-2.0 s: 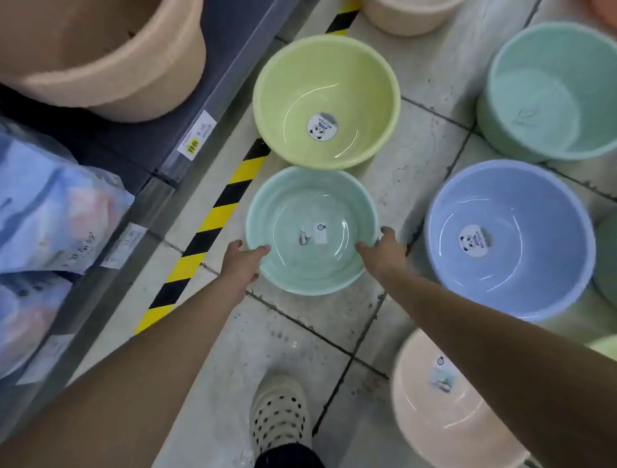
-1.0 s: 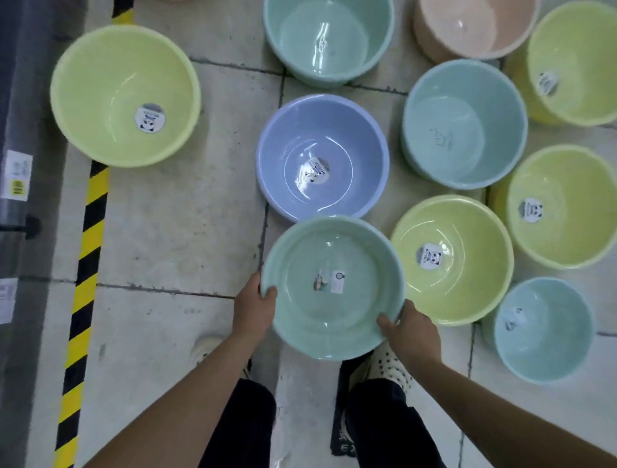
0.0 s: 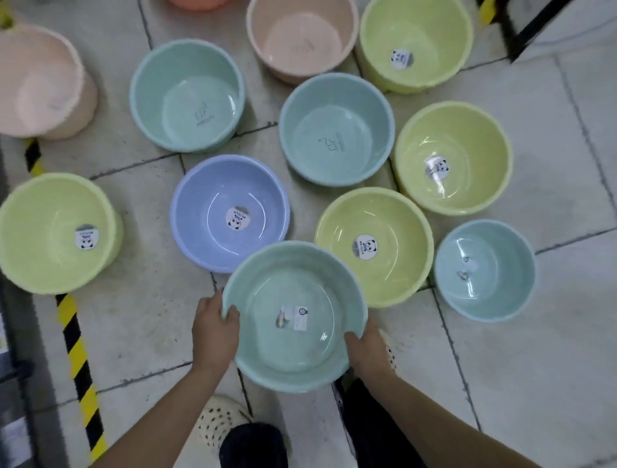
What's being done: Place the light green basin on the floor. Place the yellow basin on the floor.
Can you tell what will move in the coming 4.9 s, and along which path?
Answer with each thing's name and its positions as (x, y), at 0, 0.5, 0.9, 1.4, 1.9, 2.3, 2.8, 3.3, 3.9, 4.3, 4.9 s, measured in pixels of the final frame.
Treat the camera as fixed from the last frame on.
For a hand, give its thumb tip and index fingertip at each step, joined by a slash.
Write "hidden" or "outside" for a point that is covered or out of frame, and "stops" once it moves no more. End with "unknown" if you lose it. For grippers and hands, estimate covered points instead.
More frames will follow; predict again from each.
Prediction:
light green basin: (295, 317) (530, 275) (541, 280) (494, 273) (509, 280) stops
yellow basin with panda sticker: (375, 246) (375, 246) (375, 246) (375, 246) (375, 246) (375, 246) (376, 250) (314, 214) (213, 200) (231, 212) (113, 192)
left hand: (230, 308)/(234, 293) (466, 225)/(471, 229) (498, 238)/(492, 239) (458, 242)/(458, 244) (473, 243)/(471, 250) (369, 215)/(364, 215) (328, 246)/(321, 239) (237, 223)/(233, 218) (146, 215)/(140, 202) (179, 231)/(173, 225) (41, 234)/(35, 232)
right hand: (351, 336)/(351, 317) (593, 329)/(593, 324) (589, 328)/(583, 330) (532, 310)/(528, 312) (535, 313)/(543, 314) (456, 249)/(462, 239) (420, 265)/(431, 261) (387, 208)/(401, 205) (269, 188)/(285, 182) (274, 202)/(283, 189) (173, 151)/(181, 141)

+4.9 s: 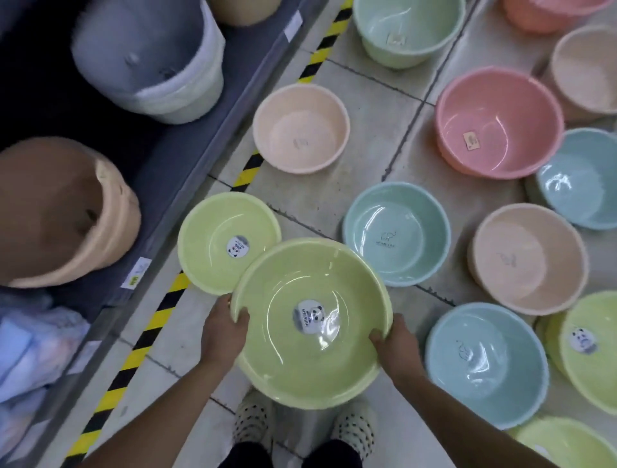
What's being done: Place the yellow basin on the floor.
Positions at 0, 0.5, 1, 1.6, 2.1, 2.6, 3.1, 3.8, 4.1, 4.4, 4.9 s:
yellow basin with panda sticker: (312, 323) (230, 239) (230, 245) (330, 270) outside outside outside outside outside outside outside
left hand: (245, 308)/(240, 298) (169, 245)/(164, 240) (184, 244)/(180, 237) (273, 233)/(284, 218) outside outside (579, 446)/(589, 433) outside outside outside (610, 315)/(613, 305)
right hand: (375, 331)/(384, 322) (282, 240)/(294, 240) (272, 246)/(279, 248) (402, 303)/(411, 287) outside outside outside outside outside outside outside

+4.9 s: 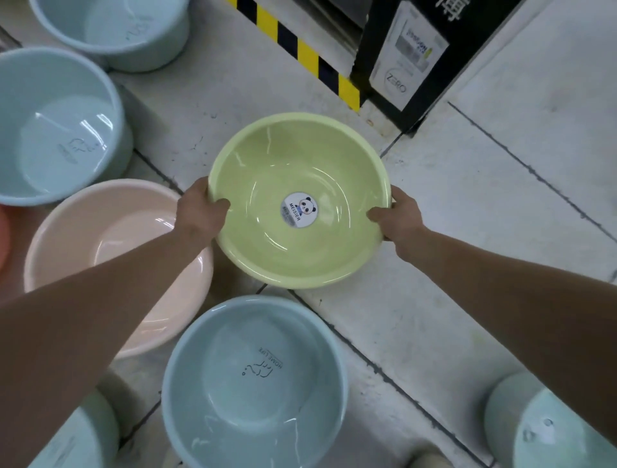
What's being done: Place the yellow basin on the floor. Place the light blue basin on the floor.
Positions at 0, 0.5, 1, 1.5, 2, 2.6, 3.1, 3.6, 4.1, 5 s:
yellow basin with panda sticker: (300, 200) (440, 284) (440, 310) (459, 294) stops
light blue basin: (255, 386) (255, 386) (255, 386) (255, 386) (260, 388) (238, 443) outside outside outside outside
left hand: (223, 202)/(218, 185) (391, 261)/(387, 245) (395, 288)/(392, 258) (312, 307)/(302, 302) (186, 433)/(150, 424) outside outside outside outside outside
right hand: (373, 215)/(374, 188) (536, 326)/(540, 298) (521, 357)/(531, 337) (509, 342)/(508, 313) (327, 373)/(339, 323) (306, 393)/(310, 364) outside outside outside outside

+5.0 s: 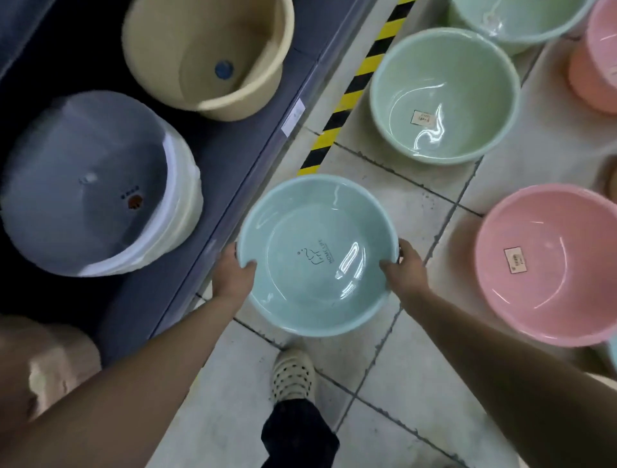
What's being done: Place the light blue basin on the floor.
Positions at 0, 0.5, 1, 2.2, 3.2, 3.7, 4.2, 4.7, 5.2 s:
light blue basin: (318, 255) (308, 257) (423, 295) outside outside outside outside outside outside
left hand: (253, 262)/(248, 252) (257, 257)/(255, 242) (351, 265)/(357, 252) (569, 417)/(570, 397) outside outside outside outside outside
right hand: (386, 266)/(385, 243) (365, 269)/(364, 244) (494, 328)/(499, 308) outside outside outside outside outside outside

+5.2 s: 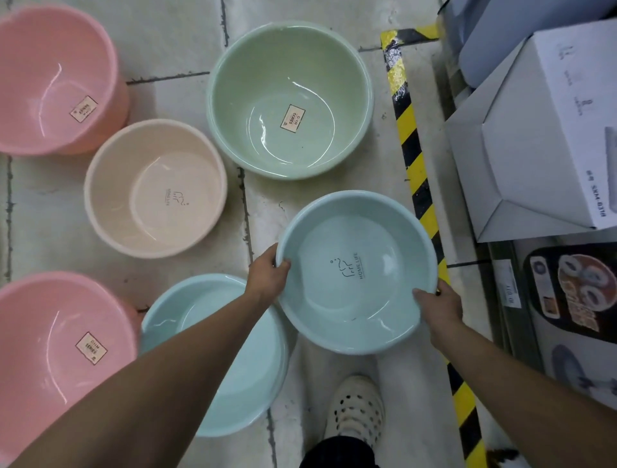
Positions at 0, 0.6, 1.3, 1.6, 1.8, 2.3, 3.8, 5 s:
light blue basin: (357, 272) (332, 291) (250, 345) (270, 329) (268, 327) (307, 377) (103, 229) (187, 208)
left hand: (286, 259)/(288, 245) (199, 289)/(200, 260) (121, 380)/(126, 359) (158, 355)/(161, 336) (165, 349)/(171, 335) (181, 370)/(196, 353) outside (69, 202)/(79, 193)
right hand: (414, 292)/(417, 281) (400, 307)/(409, 297) (283, 340)/(296, 331) (303, 326)/(312, 319) (302, 321)/(314, 311) (369, 431)/(380, 422) (105, 256)/(162, 227) (201, 205)/(207, 199)

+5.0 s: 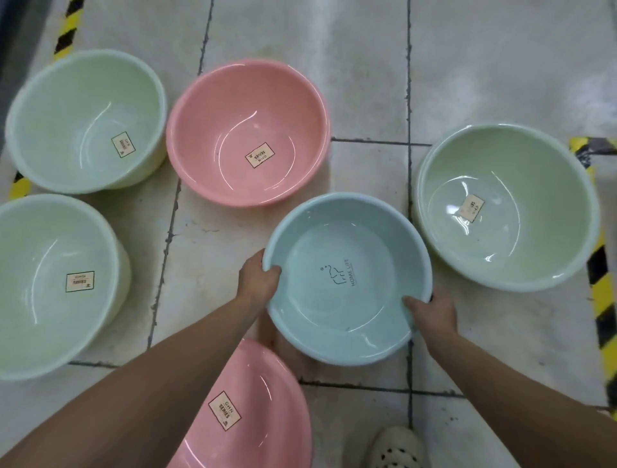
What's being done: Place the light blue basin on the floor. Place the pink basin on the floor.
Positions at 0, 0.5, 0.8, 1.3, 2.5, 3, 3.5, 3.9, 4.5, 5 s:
light blue basin: (347, 278) (385, 317) outside outside outside outside outside outside hidden hidden
pink basin: (246, 410) (246, 410) (246, 410) (246, 410) (246, 410) (246, 410) (246, 410) (246, 410) (226, 440) (25, 427)
left hand: (276, 271)/(281, 259) (296, 296)/(310, 285) outside outside outside outside outside outside outside/(104, 462) outside
right hand: (405, 299)/(410, 293) (494, 373)/(500, 358) outside outside outside outside outside outside (283, 449)/(304, 422) (58, 426)/(96, 377)

